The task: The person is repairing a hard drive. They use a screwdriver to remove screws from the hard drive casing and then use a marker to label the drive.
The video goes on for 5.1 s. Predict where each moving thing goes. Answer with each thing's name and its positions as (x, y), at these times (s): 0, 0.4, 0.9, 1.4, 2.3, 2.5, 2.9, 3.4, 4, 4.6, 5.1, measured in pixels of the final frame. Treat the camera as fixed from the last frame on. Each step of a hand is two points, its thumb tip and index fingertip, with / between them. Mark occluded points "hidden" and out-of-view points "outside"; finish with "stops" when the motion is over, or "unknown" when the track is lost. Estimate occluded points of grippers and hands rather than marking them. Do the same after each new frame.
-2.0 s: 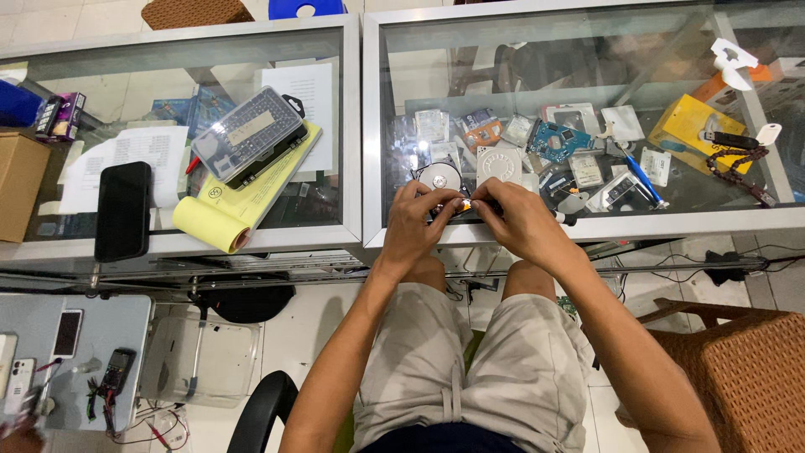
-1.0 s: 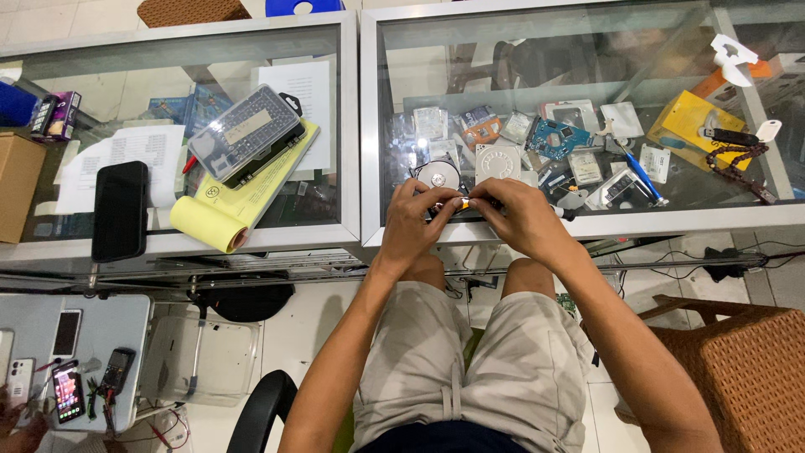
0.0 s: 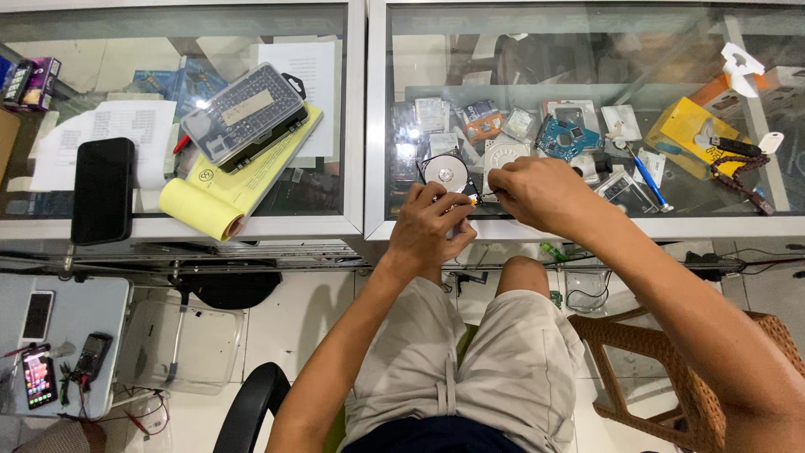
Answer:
black and silver screwdriver: (572, 170) (559, 166) (528, 153) (503, 144) (511, 162) (514, 158) (508, 150) (513, 164) (510, 149) (505, 146) (587, 103)
left hand: (462, 220)/(471, 213) (461, 219)/(469, 212) (459, 219)/(466, 213) (460, 219)/(461, 216) (459, 221)/(455, 223) (460, 220)/(462, 217) (459, 222)/(462, 219) (459, 222)/(460, 220) (459, 223)/(464, 218) (457, 226)/(462, 218) (463, 223)/(472, 206)
right hand: (503, 194)/(503, 193) (495, 191)/(496, 192) (490, 187)/(489, 198) (473, 182)/(475, 193) (464, 184)/(471, 195) (462, 184)/(472, 191) (461, 180)/(468, 188) (459, 181)/(466, 193) (459, 178)/(468, 189) (463, 181)/(469, 189) (558, 103)/(567, 102)

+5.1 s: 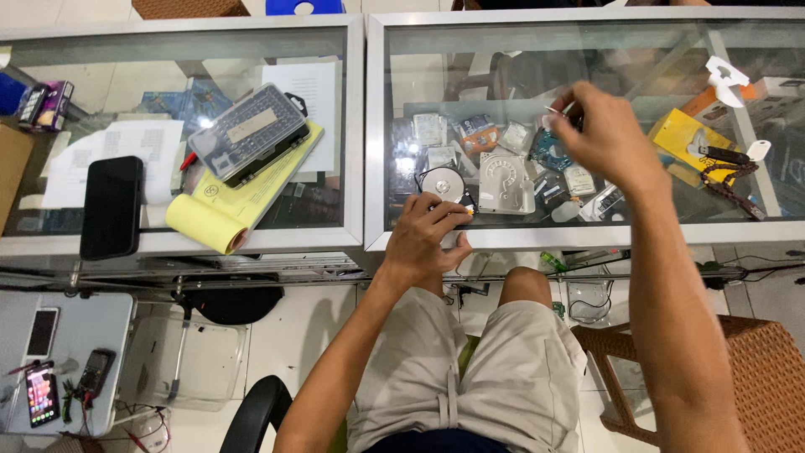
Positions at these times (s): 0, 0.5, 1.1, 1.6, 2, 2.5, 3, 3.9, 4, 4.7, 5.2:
black and silver screwdriver: (575, 120) (528, 138) (526, 217) (481, 249) (476, 251) (488, 254) (465, 228) (481, 226) (482, 228) (516, 212) (532, 214)
left hand: (461, 234)/(469, 217) (462, 237)/(471, 223) (459, 211)/(461, 199) (450, 207)/(452, 198) (456, 214)/(452, 207) (421, 193)/(426, 192) (423, 198)/(427, 194) (440, 200)/(441, 194) (441, 200)/(441, 195) (444, 210)/(443, 188) (481, 226)/(441, 175)
right hand: (547, 119)/(556, 118) (486, 140)/(495, 140) (513, 166)/(502, 173) (468, 199)/(460, 203) (455, 205)/(455, 211) (483, 217)/(467, 223) (453, 220)/(443, 215) (462, 222)/(468, 212) (460, 221)/(465, 215) (492, 211)/(490, 198) (496, 221)/(501, 222)

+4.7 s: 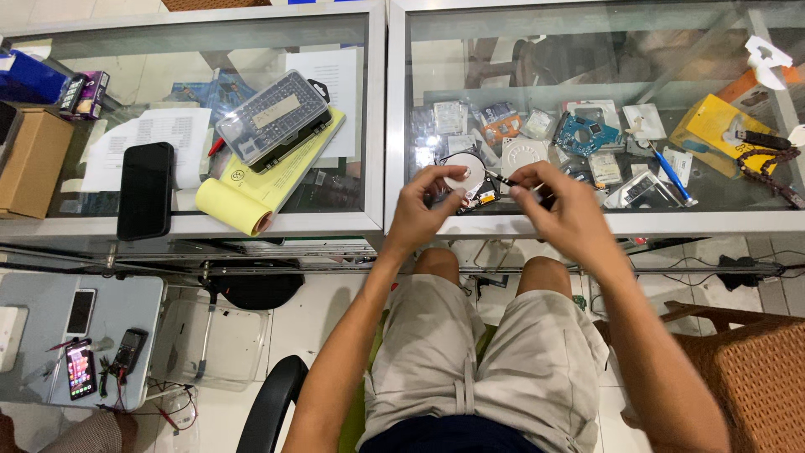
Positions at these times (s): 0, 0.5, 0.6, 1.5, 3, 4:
black and silver screwdriver: (541, 194) (557, 196) (562, 194) (538, 173) hidden hidden
left hand: (465, 192)/(465, 170) (503, 208)/(463, 156) (502, 208)/(462, 155) (493, 202)/(479, 181) (443, 178)/(445, 161) (418, 154)/(421, 147)
right hand: (515, 193)/(513, 179) (518, 203)/(524, 205) (518, 199)/(522, 205) (508, 196)/(504, 202) (492, 172)/(520, 162) (494, 182)/(508, 163)

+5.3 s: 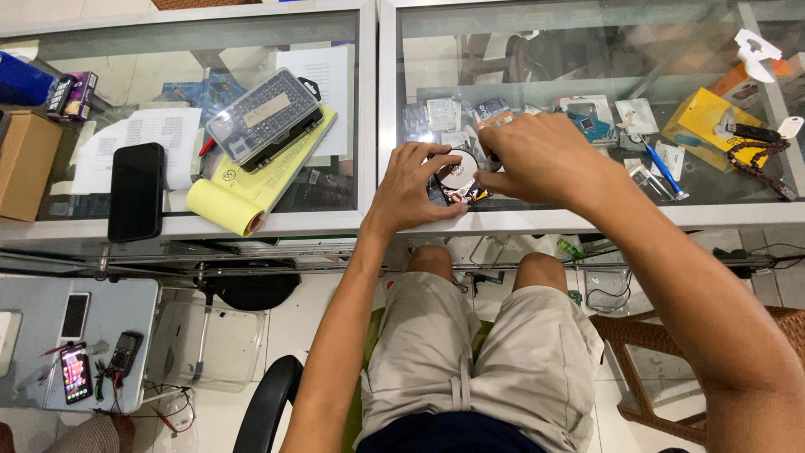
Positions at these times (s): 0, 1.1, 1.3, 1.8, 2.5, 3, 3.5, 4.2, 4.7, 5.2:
black and silver screwdriver: (493, 159) (510, 157) (582, 118) (652, 125) (687, 126) (696, 116) (702, 112) (690, 117) stops
left hand: (465, 210)/(461, 162) (465, 210)/(459, 169) (464, 205)/(463, 168) (477, 215)/(483, 193) (471, 209)/(467, 141) (469, 209)/(467, 141) (456, 205)/(462, 139) (431, 175)/(445, 136) (428, 168)/(440, 137) (454, 184)/(453, 167)
right hand: (483, 173)/(499, 158) (493, 168)/(506, 155) (554, 118)/(572, 117) (672, 154)/(667, 153) (686, 150)/(702, 129) (681, 136)/(706, 123) (693, 136)/(697, 129) (660, 105)/(660, 90) (651, 104)/(652, 110) (495, 146)/(493, 144)

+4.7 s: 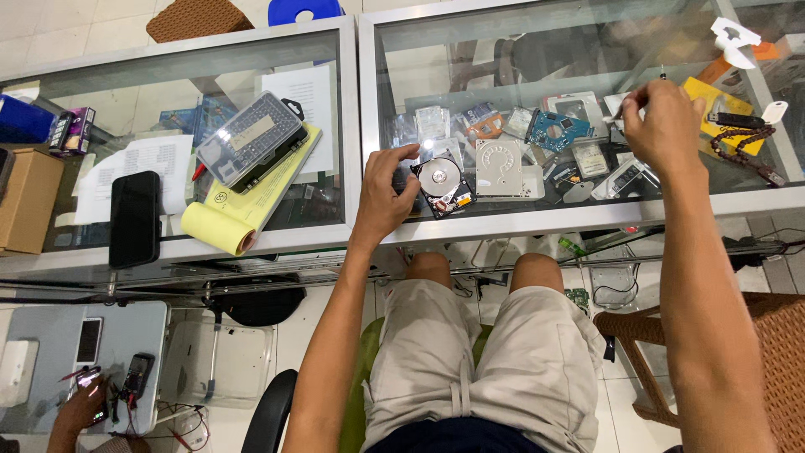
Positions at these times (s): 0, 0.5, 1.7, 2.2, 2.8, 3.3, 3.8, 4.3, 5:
left hand: (410, 179)/(418, 147) (435, 193)/(433, 177) (451, 185)/(451, 162) (448, 175)/(444, 164) (432, 189)/(430, 180) (430, 191)/(430, 183) (421, 199)/(431, 194) (428, 202)/(430, 193) (427, 197)/(428, 191)
right hand: (630, 100)/(632, 105) (471, 153)/(468, 152) (460, 169)/(458, 167) (478, 158)/(476, 156) (451, 192)/(447, 185) (449, 196)/(447, 190) (451, 204)/(446, 199) (478, 186)/(469, 180) (447, 211)/(444, 203)

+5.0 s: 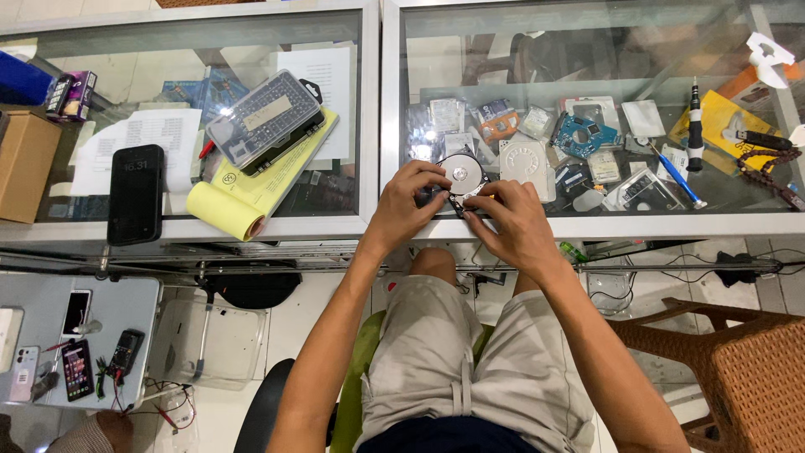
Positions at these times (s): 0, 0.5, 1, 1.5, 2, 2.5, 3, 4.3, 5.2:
open hard drive with silver platter: (462, 181) (460, 181) (461, 181) (462, 181) (462, 179) (502, 160) (520, 156) (512, 158) (512, 159)
left hand: (449, 196)/(451, 189) (450, 200)/(453, 195) (451, 201)/(454, 196) (450, 203)/(445, 166) (448, 191)/(439, 160) (490, 173)/(476, 128) (502, 185)/(503, 170) (484, 174)/(487, 166) (475, 175)/(487, 169)
right hand: (469, 212)/(467, 203) (467, 214)/(463, 204) (465, 212)/(461, 203) (466, 220)/(461, 204) (471, 212)/(464, 204) (521, 163)/(518, 152) (523, 167)/(521, 168) (518, 178)/(511, 165) (522, 179)/(514, 168)

